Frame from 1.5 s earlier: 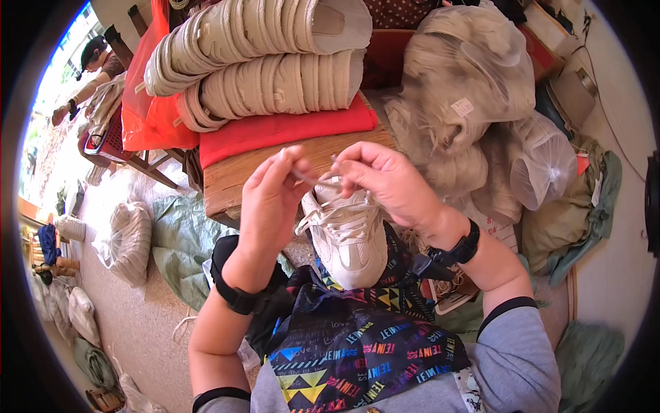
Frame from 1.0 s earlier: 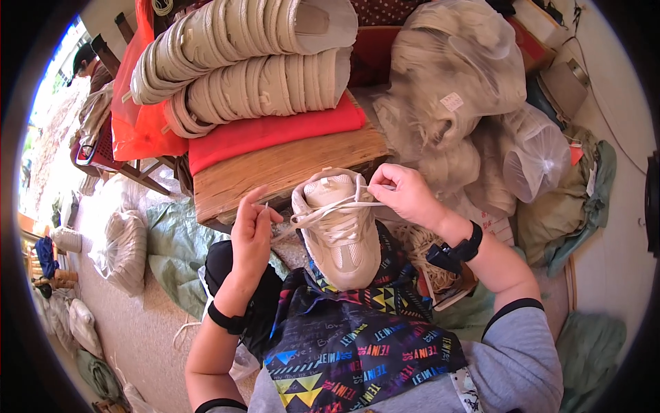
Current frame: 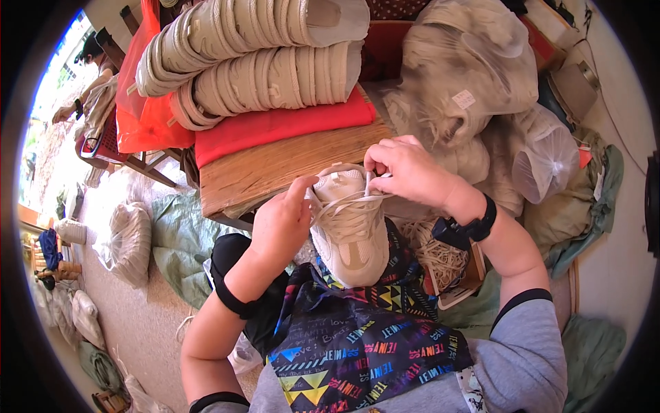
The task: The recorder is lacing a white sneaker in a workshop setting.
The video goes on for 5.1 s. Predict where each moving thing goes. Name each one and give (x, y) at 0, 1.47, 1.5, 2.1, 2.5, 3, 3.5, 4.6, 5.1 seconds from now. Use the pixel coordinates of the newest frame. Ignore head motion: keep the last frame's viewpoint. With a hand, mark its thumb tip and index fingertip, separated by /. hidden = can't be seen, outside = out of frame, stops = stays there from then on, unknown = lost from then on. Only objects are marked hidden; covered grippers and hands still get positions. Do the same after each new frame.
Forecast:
left hand: (305, 202)/(311, 181) (317, 221)/(311, 215) (316, 222)/(311, 216) (315, 226)/(306, 221) (304, 214)/(302, 222) (298, 219)/(297, 217) (336, 229)/(333, 220) (317, 232)/(322, 220) (328, 225)/(329, 216)
right hand: (374, 181)/(375, 169) (365, 206)/(370, 198) (364, 206)/(371, 198) (362, 204)/(366, 197) (368, 207)/(377, 200) (389, 198)/(387, 189) (368, 223)/(363, 213) (356, 218)/(363, 209) (380, 197)/(380, 191)

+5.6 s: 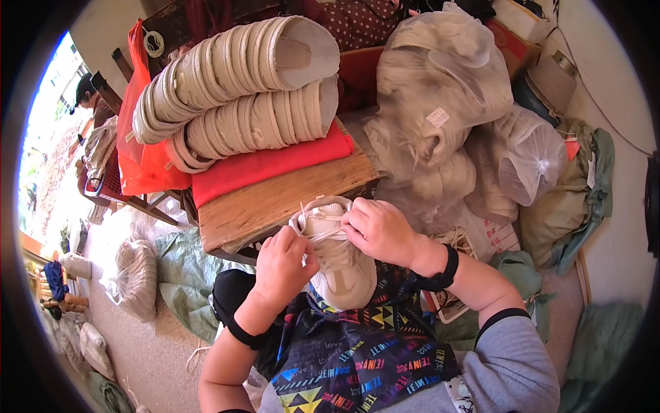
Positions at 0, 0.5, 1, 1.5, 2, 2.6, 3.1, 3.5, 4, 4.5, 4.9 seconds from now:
laced white sneaker upper: (338, 255) (336, 254) (335, 255) (338, 251) (309, 277) (221, 174) (214, 178) stops
white shoelace: (328, 233) (327, 232) (327, 235) (329, 217) (259, 291) (223, 249) (205, 224) (195, 208) stops
translucent white plastic bag: (223, 346) (223, 346) (223, 346) (223, 346) (223, 346) (228, 342) (239, 345) (238, 350) (243, 349) (245, 347) (234, 346)
left hand: (308, 255)/(307, 252) (312, 245)/(304, 237) (302, 258)/(294, 254) (309, 227)/(290, 208) (270, 277)/(254, 244) (223, 338)/(225, 334) (243, 357)/(245, 355) (271, 340)/(269, 335) (256, 382)/(252, 384) (258, 371)/(256, 369) (248, 384)/(243, 377)
right hand: (347, 230)/(350, 225) (345, 218)/(350, 212) (352, 211)/(358, 203) (341, 197)/(329, 213) (327, 255)/(298, 237) (196, 201)/(211, 186) (216, 195)/(209, 171) (271, 255)/(260, 245) (277, 252)/(267, 245) (275, 256)/(266, 251) (272, 255)/(264, 250)

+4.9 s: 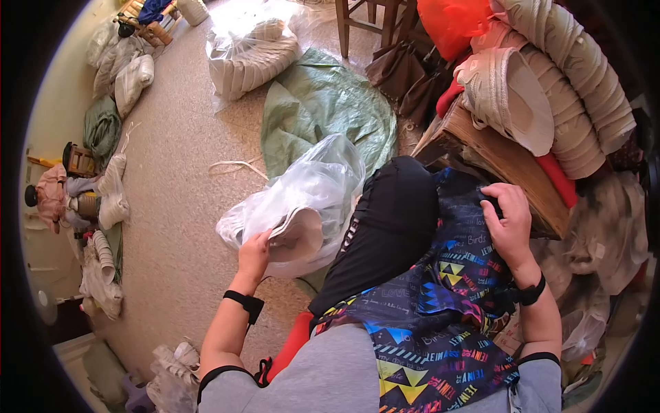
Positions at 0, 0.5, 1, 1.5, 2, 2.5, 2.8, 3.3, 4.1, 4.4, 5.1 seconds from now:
white mesh sneaker upper: (289, 235) (385, 218) (503, 246) (542, 248) (499, 256) (489, 246) (491, 245) (488, 242) (516, 250) stops
flat white shoelace: hidden hidden hidden hidden hidden hidden hidden (481, 304) (568, 308) (559, 293) (566, 284)
left hand: (267, 243)/(270, 233) (321, 213)/(335, 194) (463, 220)/(490, 220) (446, 212)/(473, 208) (513, 246)/(505, 196) (501, 238)/(489, 187) (488, 253)/(488, 196) (483, 247)/(483, 194) (545, 314)/(544, 307) (550, 314)/(561, 293) (546, 310)/(573, 257)
right hand: (488, 203)/(491, 193) (487, 182)/(462, 173) (551, 228)/(532, 202) (573, 254)/(562, 233) (525, 229)/(529, 214) (515, 224)/(526, 217) (523, 265)/(516, 260) (483, 312)/(486, 307) (577, 298)/(574, 293) (564, 307)/(564, 300) (575, 296)/(566, 292)

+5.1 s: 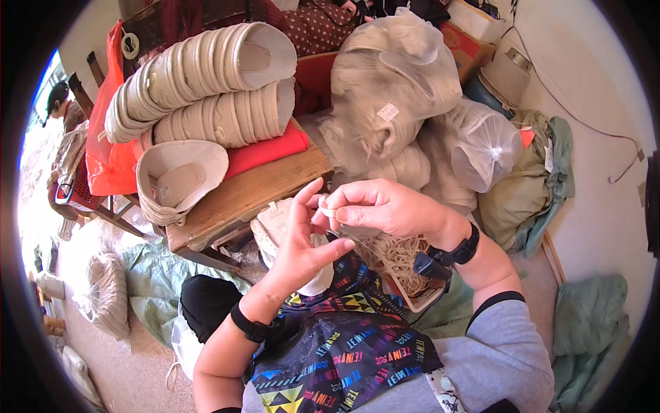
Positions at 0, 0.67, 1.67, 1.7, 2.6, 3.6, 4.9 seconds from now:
flat white shoelace: (330, 215) (306, 193) (297, 255) stops
left hand: (354, 245)/(323, 183) (224, 235)/(237, 254) (100, 291)/(101, 297) (101, 291)/(102, 297) (279, 264)/(286, 257) (291, 266)/(284, 245) (290, 268)/(283, 246)
right hand: (339, 216)/(330, 225) (374, 167)/(368, 176) (532, 174)/(531, 176) (532, 176)/(532, 178) (313, 247)/(314, 243) (312, 246)/(315, 242) (305, 248)/(310, 245)

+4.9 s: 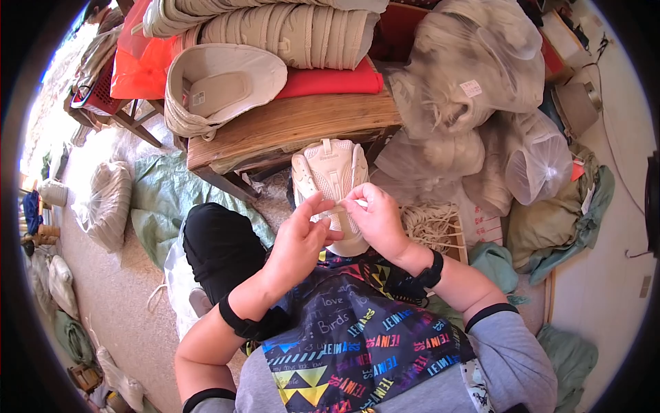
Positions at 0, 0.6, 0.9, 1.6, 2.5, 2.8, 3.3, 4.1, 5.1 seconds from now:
flat white shoelace: (338, 205) (334, 206) (330, 205) (344, 209) (338, 205) (337, 203) (341, 201) (335, 199) (314, 211)
left hand: (325, 219)/(321, 192) (300, 229)/(301, 218) (120, 250)/(120, 241) (113, 304)/(115, 300) (320, 212)/(315, 223) (315, 211)/(312, 224) (317, 212)/(316, 187) (316, 216)/(310, 203) (309, 199)/(305, 197)
right hand: (345, 201)/(351, 199) (356, 199)/(361, 195) (399, 223)/(402, 219) (493, 260)/(490, 263) (361, 198)/(367, 203) (361, 196)/(360, 207) (360, 198)/(359, 206) (349, 200)/(360, 210) (350, 200)/(352, 190)

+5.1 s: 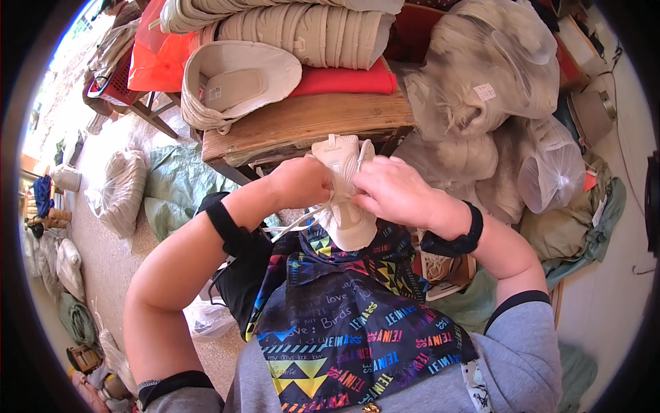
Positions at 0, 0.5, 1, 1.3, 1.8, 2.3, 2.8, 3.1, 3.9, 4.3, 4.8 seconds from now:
flat white shoelace: (325, 206) (340, 195) (330, 204) (356, 199) (357, 197) (352, 189) (356, 189) (338, 178) (426, 119) (339, 188) (335, 194)
left hand: (321, 195)/(317, 193) (321, 201)/(317, 199) (333, 174)/(332, 182) (353, 190)/(355, 185) (357, 190)/(355, 188) (342, 195)/(347, 184) (344, 187)/(352, 186) (338, 171)/(347, 166) (362, 214)/(367, 227) (292, 179)/(296, 192) (332, 211)/(329, 221)
right hand: (361, 198)/(364, 188) (363, 205)/(359, 184) (366, 208)/(362, 188) (369, 210)/(369, 187) (367, 201)/(374, 188) (363, 173)/(354, 178) (378, 167)/(361, 161) (341, 167)/(328, 157) unknown

